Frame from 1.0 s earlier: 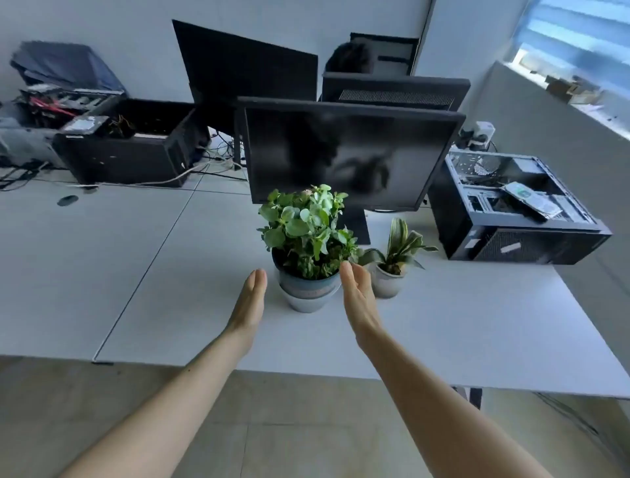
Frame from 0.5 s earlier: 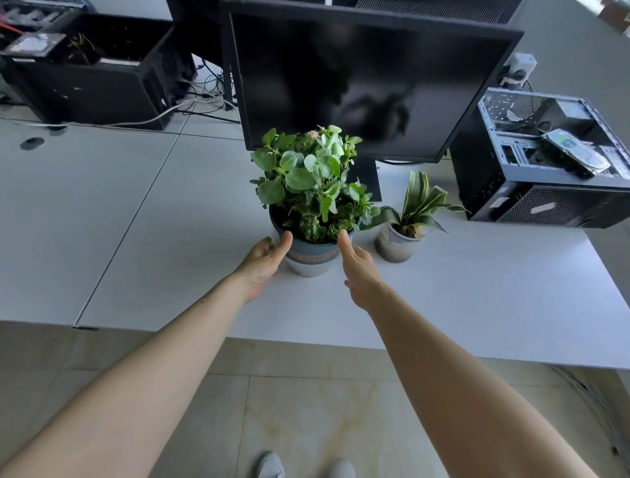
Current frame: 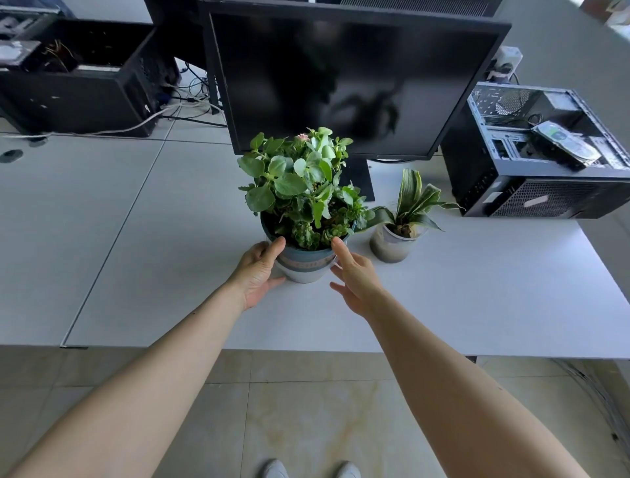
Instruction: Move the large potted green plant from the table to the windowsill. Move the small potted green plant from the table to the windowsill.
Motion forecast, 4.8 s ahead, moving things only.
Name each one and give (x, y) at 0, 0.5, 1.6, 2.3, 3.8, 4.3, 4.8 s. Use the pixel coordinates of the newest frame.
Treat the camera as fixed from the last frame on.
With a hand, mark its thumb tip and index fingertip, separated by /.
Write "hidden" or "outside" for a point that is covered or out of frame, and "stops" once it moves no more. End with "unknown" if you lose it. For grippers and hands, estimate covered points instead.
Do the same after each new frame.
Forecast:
large leafy plant in blue pot: (304, 210) (337, 225) outside outside outside outside outside
left hand: (285, 238)/(286, 245) (312, 259)/(310, 262) outside outside outside outside outside
right hand: (332, 238)/(330, 252) (367, 262)/(360, 272) outside outside outside outside outside

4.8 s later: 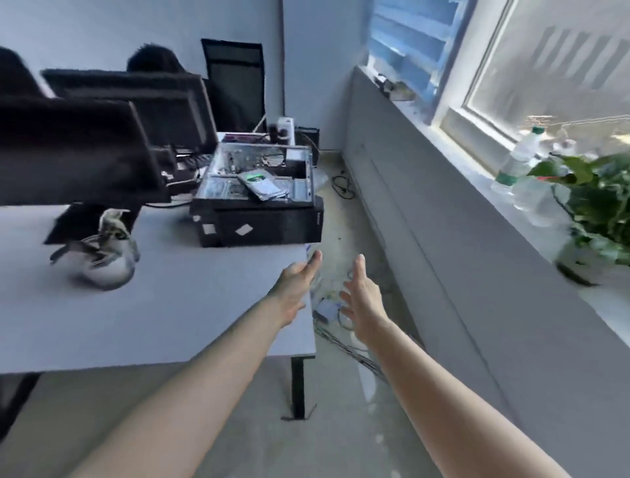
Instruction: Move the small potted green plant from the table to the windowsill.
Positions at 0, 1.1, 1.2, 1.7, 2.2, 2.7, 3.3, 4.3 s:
small snake plant in white pot: (106, 256) (106, 256) (105, 256) (111, 257) (164, 262) (336, 366) outside outside
left hand: (324, 244)/(319, 258) (67, 249)/(73, 262) (72, 247)/(81, 257) (80, 252)/(89, 255) (129, 254)/(147, 253) (304, 360)/(320, 358) outside outside
right hand: (357, 254)/(339, 279) (84, 251)/(114, 261) (88, 253)/(106, 259) (88, 254)/(111, 261) (141, 261)/(164, 270) (321, 377)/(334, 387) outside outside

